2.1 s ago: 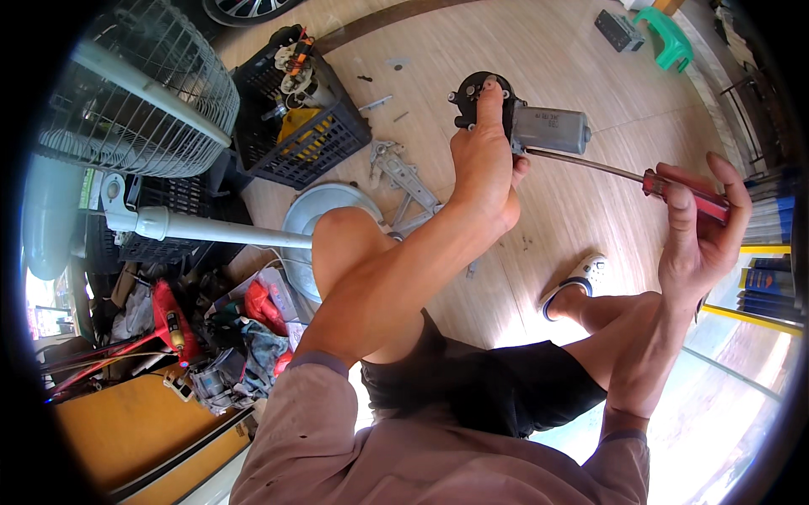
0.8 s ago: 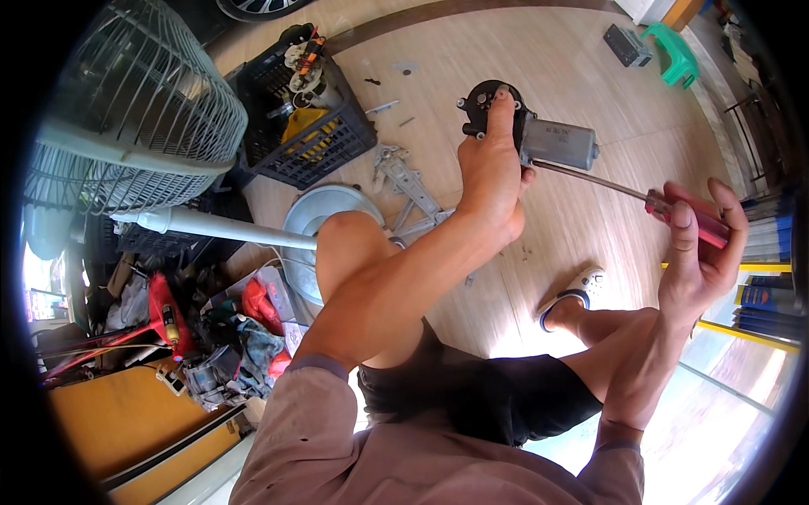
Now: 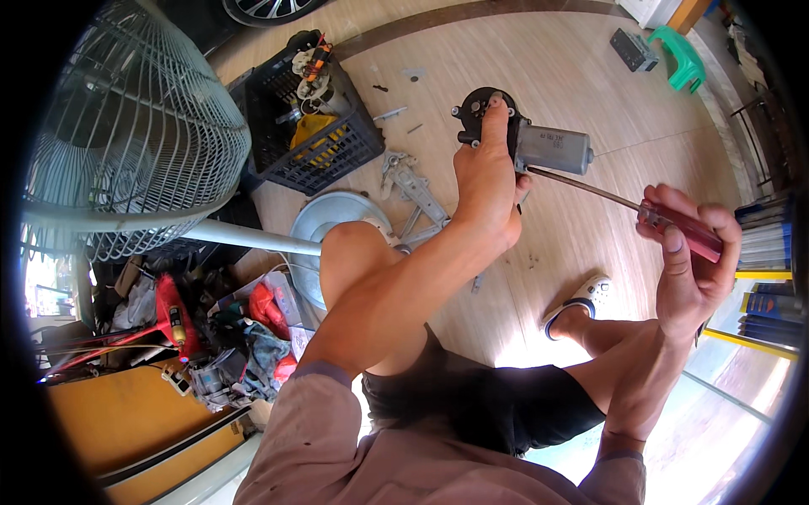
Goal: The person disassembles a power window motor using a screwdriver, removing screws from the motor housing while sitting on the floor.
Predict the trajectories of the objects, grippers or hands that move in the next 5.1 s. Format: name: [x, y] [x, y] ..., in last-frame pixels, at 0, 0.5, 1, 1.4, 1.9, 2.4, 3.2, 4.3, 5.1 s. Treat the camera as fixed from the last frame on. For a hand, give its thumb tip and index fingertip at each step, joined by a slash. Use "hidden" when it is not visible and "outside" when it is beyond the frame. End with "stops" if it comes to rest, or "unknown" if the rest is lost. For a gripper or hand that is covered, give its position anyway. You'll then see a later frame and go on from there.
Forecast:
black and silver power window motor: [523, 139] [526, 135] [525, 130] [514, 125] [517, 127] [514, 124] [527, 129] [529, 135] [518, 129]
left hand: [497, 103]/[511, 127] [500, 99]/[514, 125] [498, 93]/[514, 119] [487, 86]/[502, 116] [491, 86]/[507, 112] [488, 80]/[501, 110] [503, 88]/[520, 113] [504, 93]/[519, 119] [495, 84]/[506, 106]
right hand: [679, 229]/[703, 198] [691, 234]/[704, 205] [673, 238]/[699, 218] [664, 230]/[688, 204] [674, 227]/[693, 210] [670, 227]/[686, 209] [671, 247]/[695, 225] [659, 246]/[687, 230] [655, 232]/[679, 220]

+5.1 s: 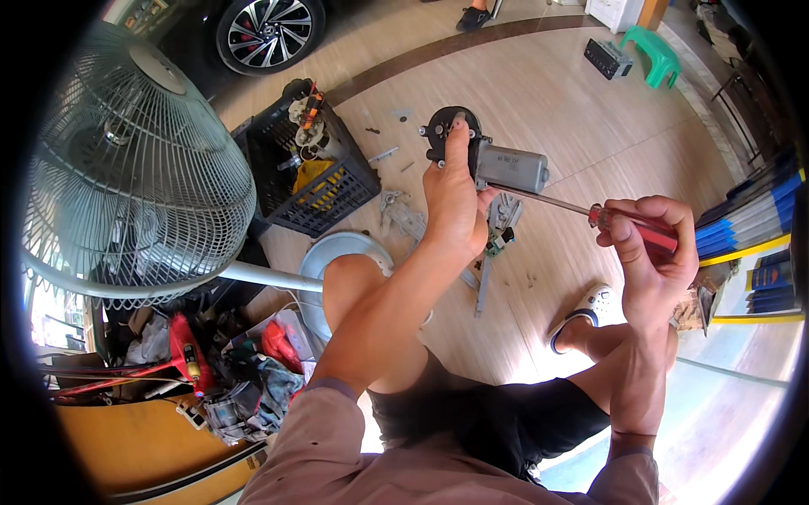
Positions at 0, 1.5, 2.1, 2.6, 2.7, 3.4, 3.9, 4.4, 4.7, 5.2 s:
black and silver power window motor: [484, 157] [496, 159] [498, 166] [494, 165] [499, 170] [464, 150] [477, 159] [475, 164] [474, 170] [486, 164]
red-handled screwdriver: [590, 213] [623, 216] [633, 210] [616, 210] [618, 211] [572, 211] [556, 211] [559, 232] [560, 238] [561, 230]
left hand: [457, 120]/[473, 138] [460, 112]/[484, 126] [464, 122]/[482, 125] [476, 123]/[480, 134] [477, 125]/[479, 135] [448, 108]/[454, 114] [466, 116]/[468, 127] [471, 129]/[471, 135] [472, 131]/[470, 137] [492, 136]/[489, 145]
right hand: [616, 224]/[639, 208] [654, 245]/[684, 242] [652, 248]/[682, 235] [647, 225]/[665, 221] [650, 218]/[665, 216] [583, 248]/[604, 219] [575, 245]/[580, 213] [571, 244]/[561, 230] [576, 235]/[553, 235] [569, 242]/[567, 231]

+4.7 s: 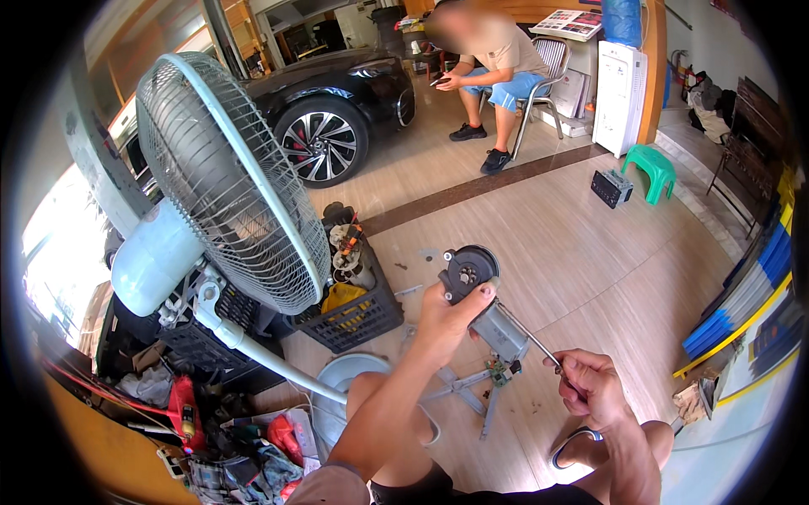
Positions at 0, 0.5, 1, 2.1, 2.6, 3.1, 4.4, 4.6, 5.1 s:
black and silver power window motor: [488, 311] [497, 306] [509, 313] [483, 279] [488, 284] [486, 285] [497, 316] [497, 319] [510, 321]
red-handled screwdriver: [554, 361] [555, 355] [568, 364] [560, 359] [547, 358] [545, 355] [540, 369] [536, 377] [543, 361]
left hand: [488, 282]/[487, 285] [503, 285]/[500, 291] [520, 293]/[518, 292] [464, 249]/[476, 267] [464, 252]/[477, 269] [463, 251]/[475, 268] [495, 283]/[495, 299] [494, 285]/[494, 299] [498, 263]/[500, 279]
right hand: [567, 357]/[549, 359] [561, 363]/[560, 355] [573, 371]/[572, 375] [566, 372]/[568, 355] [552, 368]/[554, 349] [550, 366]/[551, 346] [547, 380]/[548, 364] [544, 386]/[544, 376] [553, 365]/[547, 367]

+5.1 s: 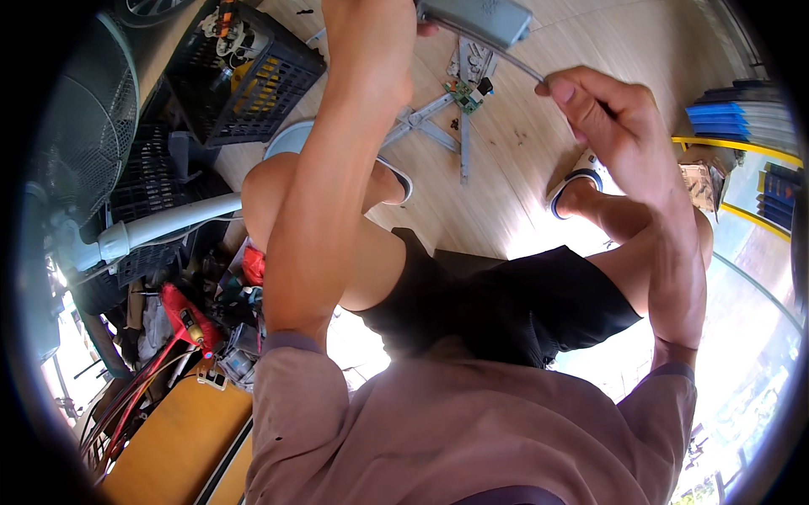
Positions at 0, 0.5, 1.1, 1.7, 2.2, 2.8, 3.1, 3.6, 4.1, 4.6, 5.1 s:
black and silver power window motor: [465, 13] [319, 19] [363, 14] [359, 7] outside outside outside outside outside outside outside
red-handled screwdriver: [538, 80] [564, 101] [511, 149] [486, 150] [508, 122] [640, 57] [598, 38] [580, 24] [572, 33] [566, 43] [560, 47]
right hand: [560, 88]/[545, 90] [559, 107]/[558, 111] [504, 154]/[504, 153] [482, 151]/[489, 151] [503, 122]/[504, 124] [575, 9]/[563, 2] outside outside outside outside/[497, 1] outside/[502, 7]

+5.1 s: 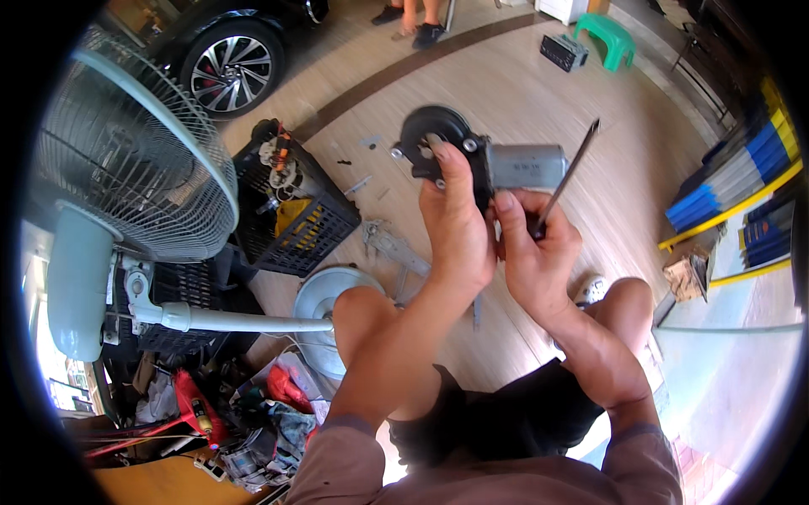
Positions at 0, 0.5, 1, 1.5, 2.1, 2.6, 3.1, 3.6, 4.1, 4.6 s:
black and silver power window motor: [482, 159] [481, 166] [481, 168] [493, 170] [492, 171] [493, 169] [496, 170] [496, 171] [485, 175] [495, 160]
left hand: [436, 145]/[476, 153] [447, 148]/[468, 148] [447, 150]/[468, 152] [463, 155]/[476, 151] [466, 152]/[481, 154] [467, 148]/[482, 155] [474, 151]/[484, 150] [475, 151]/[484, 150] [454, 151]/[482, 163] [443, 144]/[494, 155]
right hand: [505, 195]/[504, 197] [499, 200]/[502, 202] [502, 206]/[498, 207] [510, 208]/[505, 212] [509, 205]/[509, 211] [508, 202]/[507, 209] [516, 200]/[505, 210] [513, 208]/[510, 211] [506, 207]/[505, 215] [512, 217]/[516, 215]

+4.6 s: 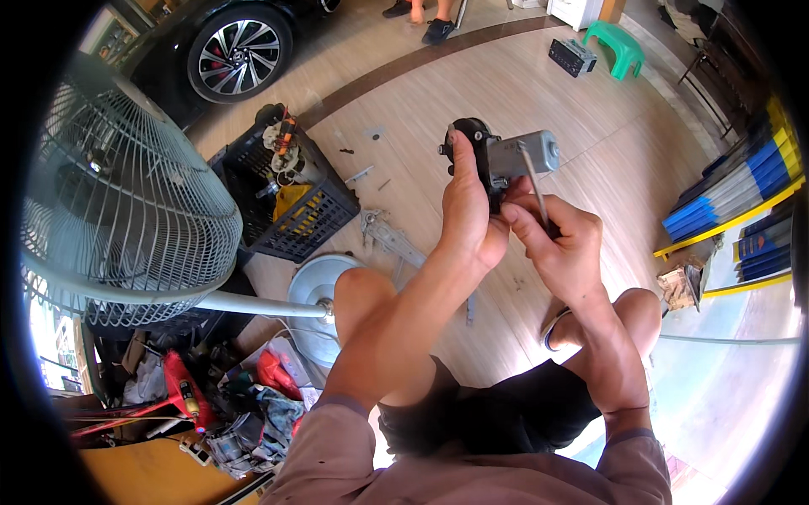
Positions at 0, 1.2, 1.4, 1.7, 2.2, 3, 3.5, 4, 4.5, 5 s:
black and silver power window motor: [501, 154] [491, 164] [487, 163] [482, 162] [500, 164] [504, 162] [512, 168] [506, 170] [495, 174] [479, 163]
red-handled screwdriver: [546, 221] [638, 240] [639, 237] [630, 210] [633, 207] [626, 198] [628, 204] [620, 222] [605, 213] [583, 194]
left hand: [451, 135]/[500, 150] [454, 137]/[484, 156] [447, 134]/[474, 151] [445, 134]/[476, 151] [459, 134]/[492, 155] [467, 133]/[502, 154] [472, 138]/[504, 157] [470, 142]/[496, 162] [457, 146]/[490, 176] [447, 143]/[473, 164]
right hand: [514, 211]/[517, 209] [645, 242]/[646, 214] [644, 236]/[646, 206] [673, 202]/[682, 170] [713, 236]/[716, 194] [704, 217]/[705, 178] [702, 222]/[709, 181] [702, 246]/[704, 207] [673, 219]/[697, 175] [624, 192]/[664, 150]

